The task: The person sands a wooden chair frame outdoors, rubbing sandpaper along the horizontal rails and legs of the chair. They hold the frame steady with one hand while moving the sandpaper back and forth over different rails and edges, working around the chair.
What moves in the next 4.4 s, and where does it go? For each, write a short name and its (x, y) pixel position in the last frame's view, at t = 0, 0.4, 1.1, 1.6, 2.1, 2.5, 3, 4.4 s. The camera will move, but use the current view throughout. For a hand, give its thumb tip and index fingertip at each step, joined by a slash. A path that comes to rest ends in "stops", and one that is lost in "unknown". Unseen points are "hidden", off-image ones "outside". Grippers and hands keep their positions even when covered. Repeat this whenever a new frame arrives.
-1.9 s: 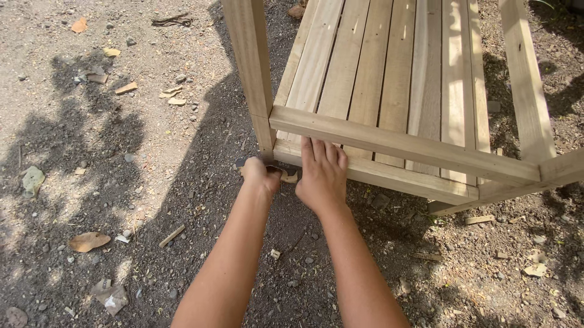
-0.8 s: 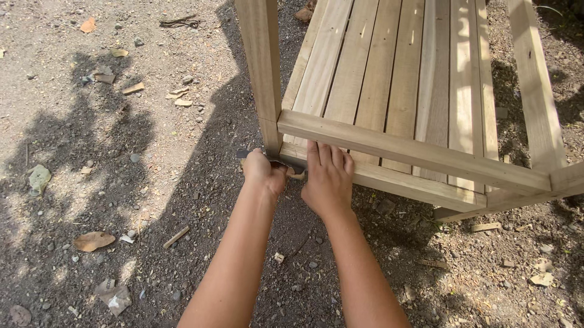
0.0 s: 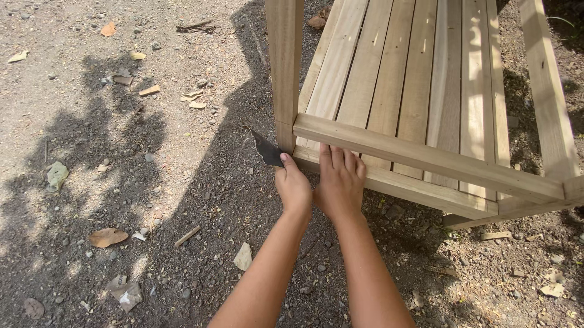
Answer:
black and yellow sandpaper sheet: (268, 150) (265, 142) (270, 148) (268, 138) (263, 141) (259, 119) (293, 194) hidden
left hand: (278, 152)/(293, 162) (283, 154)/(291, 159) (287, 152)/(286, 150) (280, 147)/(277, 138) (270, 156)/(279, 165) (264, 138)/(272, 138) (275, 190)/(284, 187) (293, 152)/(301, 137)
right hand: (327, 180)/(328, 140) (327, 180)/(327, 141) (323, 172)/(326, 137) (322, 174)/(326, 136) (328, 182)/(326, 139) (327, 183)/(326, 142) (318, 211)/(327, 181) (272, 184)/(280, 182)

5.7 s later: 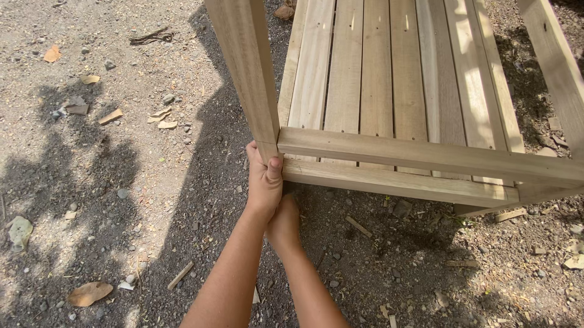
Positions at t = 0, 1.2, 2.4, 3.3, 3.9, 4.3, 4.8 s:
black and yellow sandpaper sheet: hidden hidden (370, 184) (330, 175) (336, 169) (338, 171) (332, 170)
left hand: (274, 159)/(282, 144) (272, 159)/(274, 138) (253, 122)/(265, 112) (246, 128)/(269, 116) (248, 129)/(272, 117) (247, 129)/(271, 118) (245, 128)/(267, 117)
right hand: (261, 200)/(271, 199) (260, 191)/(275, 180) (338, 188)/(329, 158) (295, 182)/(287, 150) (286, 167)/(291, 145) (289, 172)/(289, 147) (287, 176)/(287, 149)

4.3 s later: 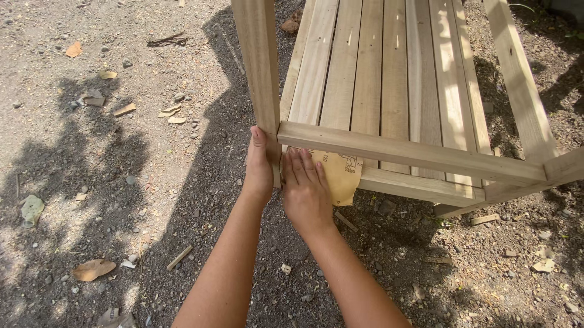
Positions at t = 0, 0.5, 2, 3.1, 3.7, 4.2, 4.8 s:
black and yellow sandpaper sheet: (331, 173) (326, 172) (332, 171) (337, 175) (466, 211) (471, 220) (409, 190)
left hand: (252, 129)/(273, 122) (250, 128)/(270, 120) (252, 125)/(271, 119) (257, 144)/(256, 141) (334, 191)/(347, 187) (352, 174)/(346, 157) (351, 205)/(345, 157)
right hand: (287, 171)/(288, 149) (285, 176)/(286, 151) (298, 177)/(296, 153) (310, 184)/(307, 164) (396, 191)/(399, 174) (417, 198)/(425, 183) (409, 215)/(430, 176)

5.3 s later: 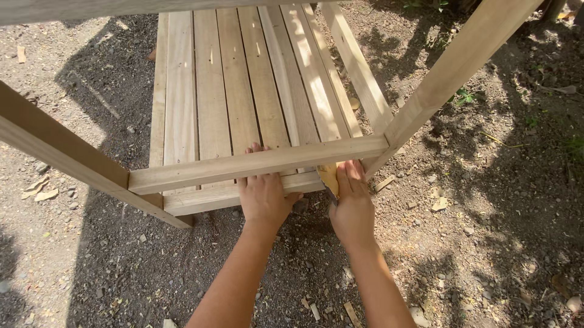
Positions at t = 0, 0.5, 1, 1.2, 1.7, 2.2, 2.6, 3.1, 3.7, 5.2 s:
black and yellow sandpaper sheet: (331, 178) (332, 163) (330, 176) (328, 170) (329, 170) (298, 180) (283, 194) (328, 179) (323, 185) (321, 167)
left hand: (300, 197)/(265, 147) (301, 197)/(265, 147) (300, 199)/(264, 148) (298, 197)/(263, 147) (300, 200)/(262, 149) (296, 194)/(261, 146) (289, 188)/(264, 146) (295, 200)/(262, 150) (292, 199)/(263, 150) (297, 196)/(265, 151)
right hand: (339, 184)/(340, 157) (334, 183)/(337, 164) (337, 178)/(338, 157) (333, 182)/(335, 161) (337, 185)/(337, 168) (318, 189)/(322, 165) (310, 204)/(314, 172) (330, 197)/(331, 171) (324, 205)/(329, 176) (324, 189)/(338, 163)

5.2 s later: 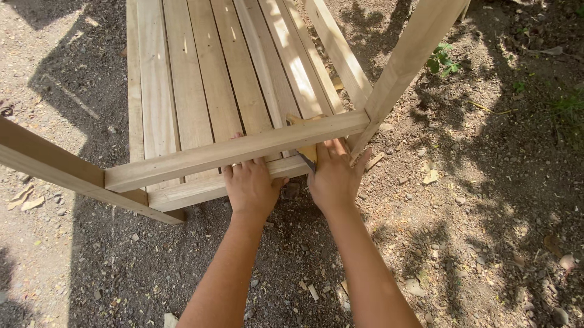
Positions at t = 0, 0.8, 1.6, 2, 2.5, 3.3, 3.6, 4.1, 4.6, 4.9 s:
black and yellow sandpaper sheet: (308, 150) (286, 163) (275, 151) (266, 136) (249, 181) (251, 175) (254, 175) (181, 193) (227, 188) (303, 179)
left hand: (286, 182)/(249, 139) (256, 187)/(224, 146) (242, 200)/(213, 156) (239, 195)/(214, 153) (234, 193)/(212, 147) (239, 199)/(214, 156) (231, 195)/(205, 148) (204, 221)/(174, 196) (184, 221)/(165, 195) (178, 223)/(152, 200)
right hand: (313, 172)/(325, 145) (294, 173)/(301, 143) (283, 175)/(287, 155) (277, 169)/(284, 153) (263, 185)/(261, 151) (261, 190)/(260, 151) (276, 184)/(271, 148) (211, 207)/(200, 174) (241, 201)/(241, 170) (302, 195)/(310, 168)

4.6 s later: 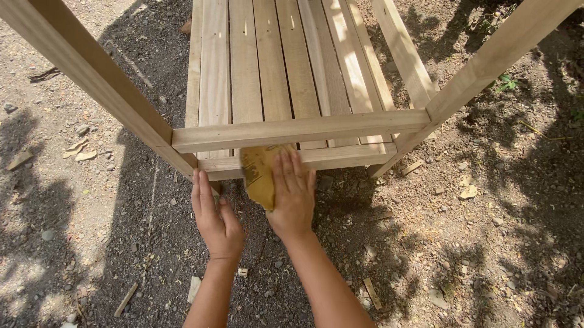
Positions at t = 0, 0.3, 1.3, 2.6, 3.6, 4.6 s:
black and yellow sandpaper sheet: (263, 173) (337, 177) (321, 158) (261, 168) (255, 173) (244, 176)
left hand: (221, 198)/(208, 171) (215, 199)/(196, 173) (190, 205)/(173, 185) (204, 152)/(197, 156) (206, 155)/(195, 159) (209, 155)/(197, 160)
right hand: (274, 189)/(280, 158) (333, 193)/(346, 167) (289, 164)/(323, 159) (277, 180)/(249, 169) (268, 180)/(237, 173) (266, 186)/(239, 174)

